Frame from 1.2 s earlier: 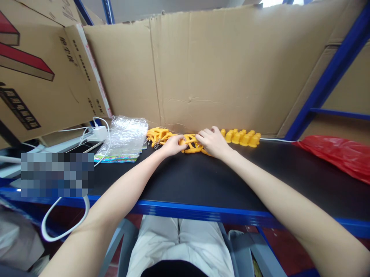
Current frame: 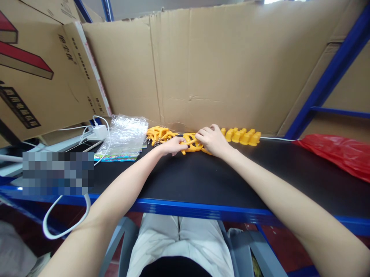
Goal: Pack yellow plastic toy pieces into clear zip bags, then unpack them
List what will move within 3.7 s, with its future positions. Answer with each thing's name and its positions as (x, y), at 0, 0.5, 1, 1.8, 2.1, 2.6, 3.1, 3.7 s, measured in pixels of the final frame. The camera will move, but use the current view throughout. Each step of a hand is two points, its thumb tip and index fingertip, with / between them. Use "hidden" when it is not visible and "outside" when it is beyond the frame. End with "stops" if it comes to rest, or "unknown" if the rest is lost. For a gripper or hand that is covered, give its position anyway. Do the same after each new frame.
yellow T-handle with metal spiral rod: (183, 145) (182, 136) (183, 142) (181, 143) (180, 131) (174, 128) (171, 130) (168, 128)
yellow plastic cap piece: hidden hidden hidden hidden (226, 126) (243, 127) hidden hidden
left hand: (188, 148)/(185, 148) (184, 142)/(185, 138) (186, 145)/(185, 145) (187, 145)/(184, 145) (180, 137)/(180, 140) (178, 132)/(179, 131) (176, 132)/(178, 134) (172, 137)/(172, 126)
right hand: (201, 138)/(197, 139) (200, 141)/(198, 138) (202, 135)/(198, 136) (204, 140)/(202, 138) (224, 128)/(227, 124) (240, 129)/(243, 125) (234, 137)/(234, 135) (236, 135)/(238, 134)

